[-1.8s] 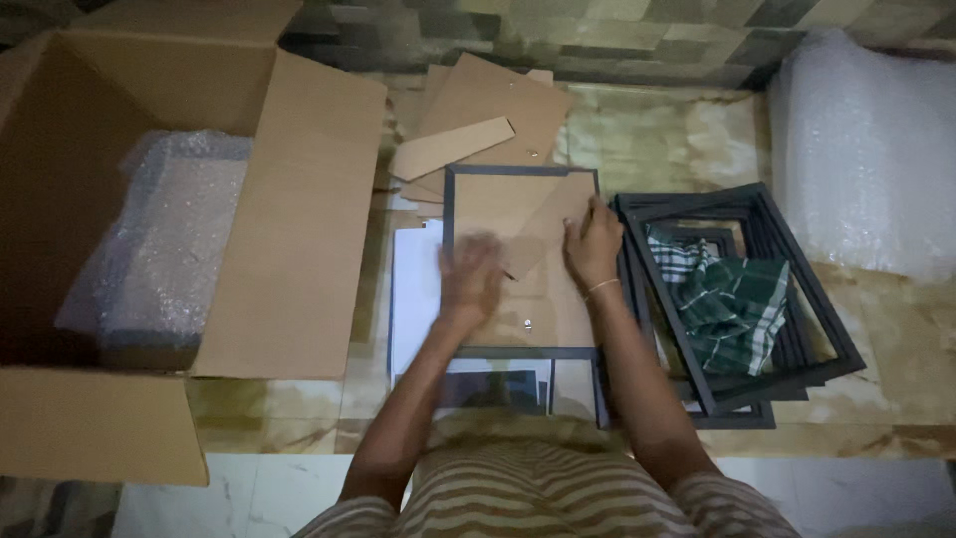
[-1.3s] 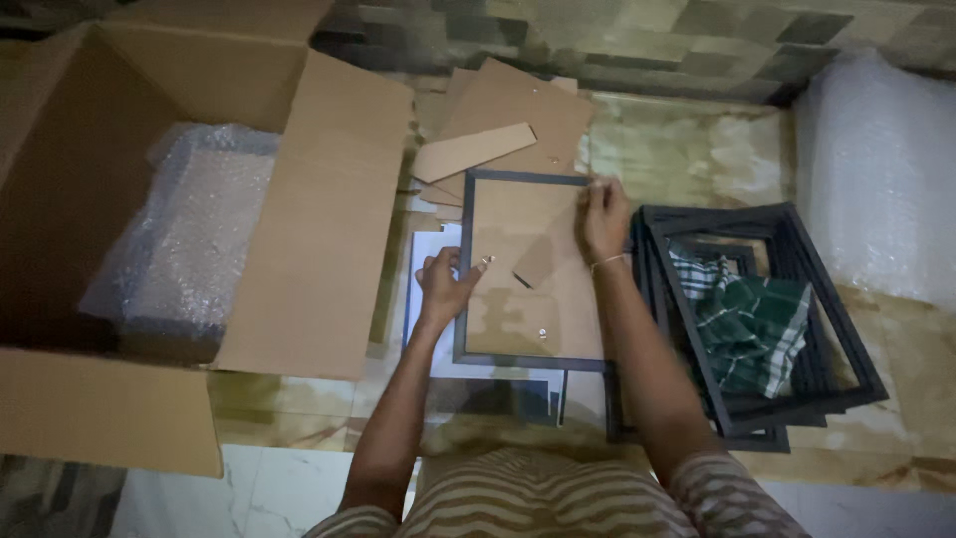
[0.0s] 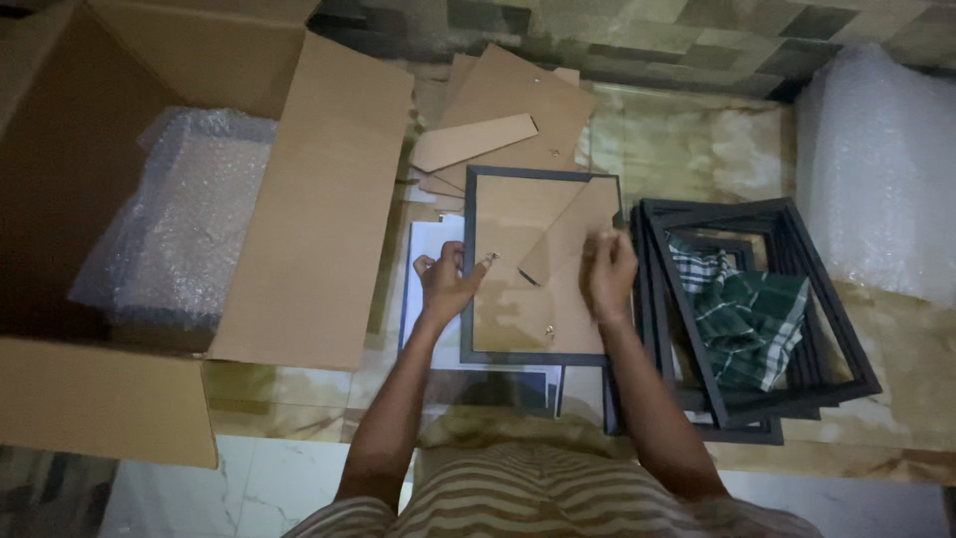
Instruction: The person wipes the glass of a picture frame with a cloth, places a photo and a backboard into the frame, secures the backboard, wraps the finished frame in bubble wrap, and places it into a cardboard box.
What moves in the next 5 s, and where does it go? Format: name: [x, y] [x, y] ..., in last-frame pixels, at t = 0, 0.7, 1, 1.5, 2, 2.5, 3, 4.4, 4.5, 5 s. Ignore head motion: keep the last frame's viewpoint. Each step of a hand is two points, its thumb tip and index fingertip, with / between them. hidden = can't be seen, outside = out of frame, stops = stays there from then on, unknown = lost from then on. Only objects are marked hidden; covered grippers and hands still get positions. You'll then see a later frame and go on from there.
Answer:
black picture frame with brown backboard: [544, 266] [544, 266] [544, 266] [544, 266] [544, 266] [544, 266] [544, 266] [555, 272] [559, 273] [582, 259]
left hand: [483, 268]/[466, 250] [482, 265]/[468, 244] [485, 262]/[468, 244] [467, 257]/[463, 245] [463, 253]/[466, 249] [465, 253]/[465, 249] [467, 252]/[467, 247] [480, 257]/[469, 249] [482, 256]/[471, 253] [500, 247]/[494, 243]
right hand: [608, 231]/[597, 241] [616, 217]/[604, 223] [611, 271]/[600, 277] [477, 290]/[470, 288] [472, 209]/[473, 195] [523, 256]/[528, 231] [512, 278]/[518, 244] [671, 254]/[683, 242] [762, 228]/[771, 220] [814, 222]/[817, 221]

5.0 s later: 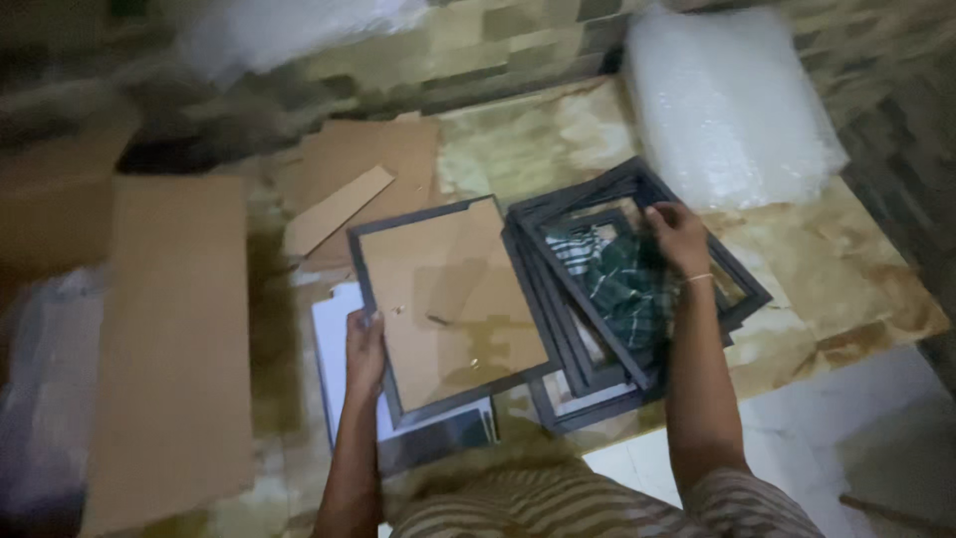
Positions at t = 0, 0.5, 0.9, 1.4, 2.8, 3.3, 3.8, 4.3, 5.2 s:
clear bubble wrap sheet: [727, 108] [727, 108] [709, 136] [650, 163] [437, 263] [415, 250] [423, 275] [427, 272] [434, 282]
left hand: [375, 315]/[373, 312] [373, 322]/[376, 320] [382, 318]/[380, 325] [448, 267]/[435, 253] [389, 348]/[375, 334] [356, 339]/[352, 323] [322, 379]/[259, 388] [466, 359]/[456, 323] [468, 259]/[461, 225]
right hand: [649, 209]/[656, 206] [661, 201]/[664, 206] [684, 195]/[676, 210] [617, 215]/[608, 232] [404, 403]/[376, 385] [463, 319]/[492, 279] [479, 304]/[489, 282] [480, 243]/[494, 213] [476, 236]/[470, 224]

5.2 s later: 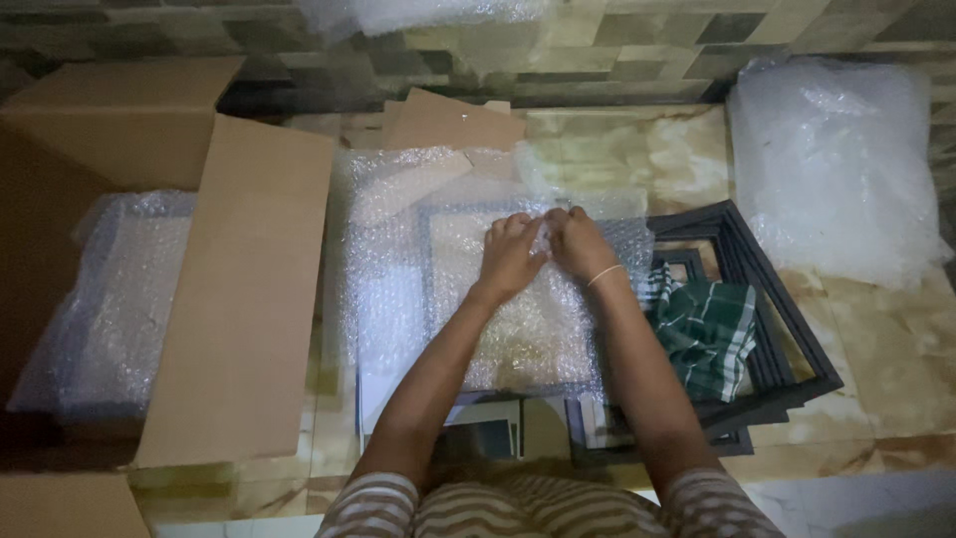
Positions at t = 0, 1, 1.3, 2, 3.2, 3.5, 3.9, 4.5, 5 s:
right hand: [555, 234]/[549, 220] [551, 228]/[545, 231] [551, 239]/[547, 232] [553, 228]/[543, 229] [550, 238]/[542, 225] [559, 249]/[555, 240] [551, 248]/[544, 241] [556, 261]/[557, 232] [552, 251]/[545, 239]

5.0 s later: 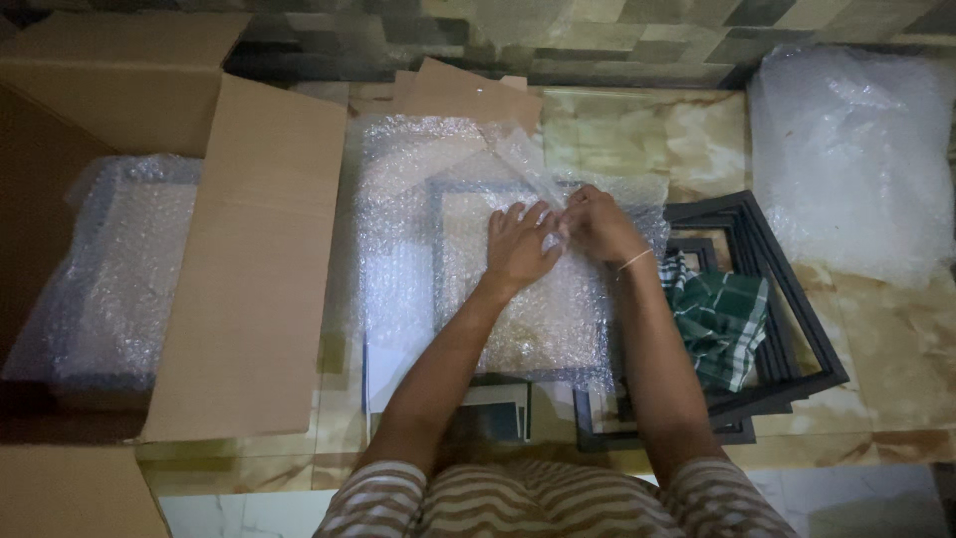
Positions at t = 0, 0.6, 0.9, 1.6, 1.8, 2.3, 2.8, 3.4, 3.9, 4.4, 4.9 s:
clear bubble wrap sheet: [497, 247] [498, 248] [498, 248] [500, 247] [500, 248] [508, 266] [510, 261] [560, 272] [559, 272] [568, 276] [520, 267]
left hand: [557, 249]/[553, 218] [561, 253]/[557, 218] [564, 251]/[556, 218] [557, 232]/[553, 210] [569, 235]/[557, 208] [469, 224]/[467, 214] [366, 249]/[367, 240] [379, 257]/[380, 245] [383, 265]/[384, 250] [404, 269]/[384, 255] [493, 309]/[485, 281]
right hand: [569, 234]/[563, 221] [572, 241]/[563, 228] [580, 229]/[588, 216] [575, 222]/[592, 186] [563, 221]/[570, 204] [668, 268]/[678, 264] [661, 266]/[673, 272] [790, 243]/[795, 236] [773, 249]/[787, 247] [788, 263]/[789, 243] [646, 268]/[645, 261]

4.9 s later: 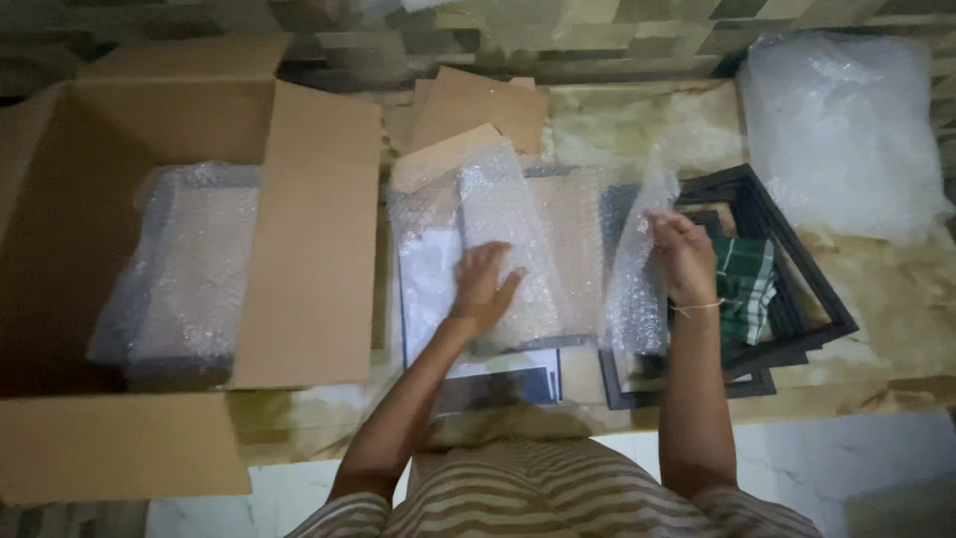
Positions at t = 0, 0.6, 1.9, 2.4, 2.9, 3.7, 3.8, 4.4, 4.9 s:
black picture frame with brown backboard: [533, 257] [533, 257] [533, 257] [540, 257] [529, 256] [525, 277] [529, 275] [543, 274] [535, 304]
clear bubble wrap sheet: [538, 247] [492, 248] [632, 238] [615, 234] [615, 234] [615, 234] [615, 234] [613, 221] [636, 209]
left hand: [520, 273]/[511, 250] [497, 227]/[504, 229] [453, 234]/[437, 231] [441, 277]/[428, 270] [476, 339]/[468, 325] [481, 356]/[457, 309] [472, 351]/[458, 302] [462, 271]/[447, 273] [475, 201]/[471, 174]
right hand: [657, 224]/[655, 218] [516, 303]/[501, 295] [643, 281]/[643, 276] [624, 312]/[630, 309] [609, 300]/[612, 303] [602, 320]/[611, 318] [601, 307]/[619, 308] [625, 283]/[613, 291] [622, 304]/[610, 323]

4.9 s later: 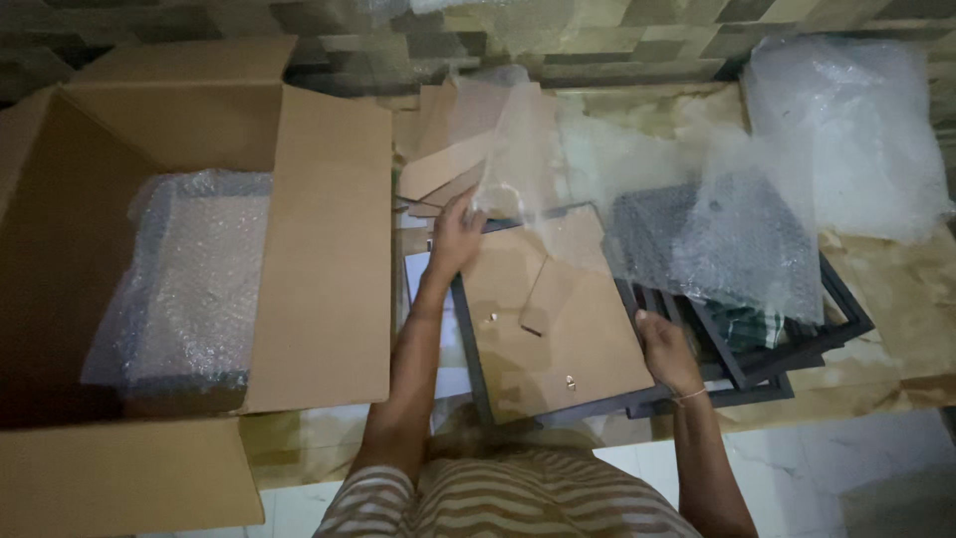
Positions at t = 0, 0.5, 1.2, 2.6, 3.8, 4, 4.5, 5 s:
black picture frame with brown backboard: [548, 317] [554, 316] [518, 292] [574, 219] [517, 262] stops
clear bubble wrap sheet: [642, 217] [642, 212] [664, 215] [647, 246] [576, 236] [578, 233] [576, 237] [574, 243]
left hand: [482, 211]/[478, 183] [436, 201]/[448, 196] [459, 243]/[461, 243] [449, 262]/[426, 257] [554, 249]/[561, 239] [534, 253]/[528, 221] [574, 259]/[579, 232] [601, 258]/[593, 247]
right hand: [635, 314]/[621, 333] [650, 313]/[636, 328] [625, 284]/[611, 292] [670, 246]/[654, 253] [607, 263]/[598, 275] [608, 265]/[599, 282] [595, 274]/[586, 292] [580, 281]/[584, 281]

